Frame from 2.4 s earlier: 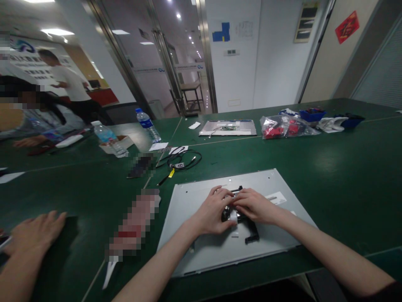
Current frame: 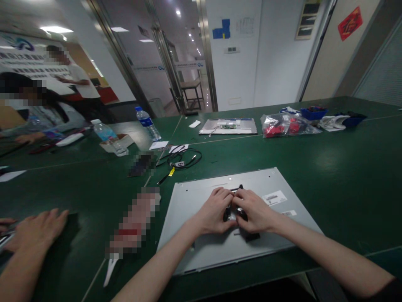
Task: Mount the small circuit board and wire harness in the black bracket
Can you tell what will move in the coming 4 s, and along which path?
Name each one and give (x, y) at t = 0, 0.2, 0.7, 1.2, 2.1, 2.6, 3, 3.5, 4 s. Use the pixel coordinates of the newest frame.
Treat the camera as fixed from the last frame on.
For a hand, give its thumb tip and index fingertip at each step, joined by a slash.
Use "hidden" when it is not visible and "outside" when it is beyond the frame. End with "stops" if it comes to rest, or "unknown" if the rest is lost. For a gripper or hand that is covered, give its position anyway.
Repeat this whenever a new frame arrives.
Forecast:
right hand: (239, 217)/(234, 210) (239, 220)/(234, 210) (242, 214)/(238, 208) (247, 191)/(244, 195) (245, 193)/(242, 197) (240, 208)/(234, 208) (236, 212)/(236, 211) (238, 219)/(233, 213) (238, 221)/(235, 213)

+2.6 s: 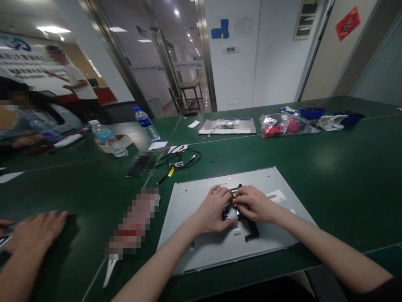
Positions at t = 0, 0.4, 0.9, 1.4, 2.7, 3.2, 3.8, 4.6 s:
left hand: (238, 225)/(236, 205) (238, 226)/(235, 205) (240, 225)/(236, 205) (240, 226)/(237, 204) (235, 240)/(240, 230) stops
right hand: (239, 207)/(233, 207) (235, 211)/(235, 210) (237, 218)/(233, 213) (238, 221)/(234, 212) (237, 224)/(228, 211) (234, 209)/(227, 210) stops

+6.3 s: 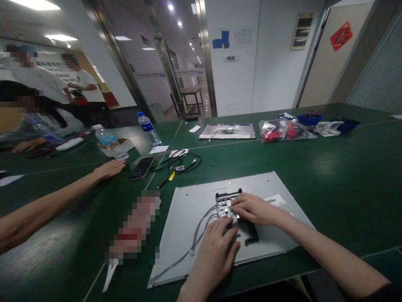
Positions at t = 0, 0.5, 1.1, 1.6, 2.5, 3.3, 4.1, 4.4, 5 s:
right hand: (235, 212)/(231, 216) (236, 213)/(230, 215) (244, 210)/(230, 212) stops

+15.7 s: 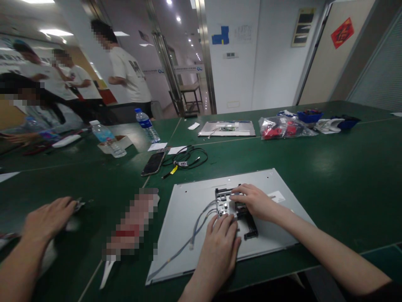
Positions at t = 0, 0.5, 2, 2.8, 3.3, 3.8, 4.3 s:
right hand: (243, 200)/(230, 200) (240, 206)/(230, 210) (242, 200)/(228, 196) (242, 203)/(233, 206) (241, 202)/(233, 204) (243, 201)/(232, 202) (242, 204)/(232, 208)

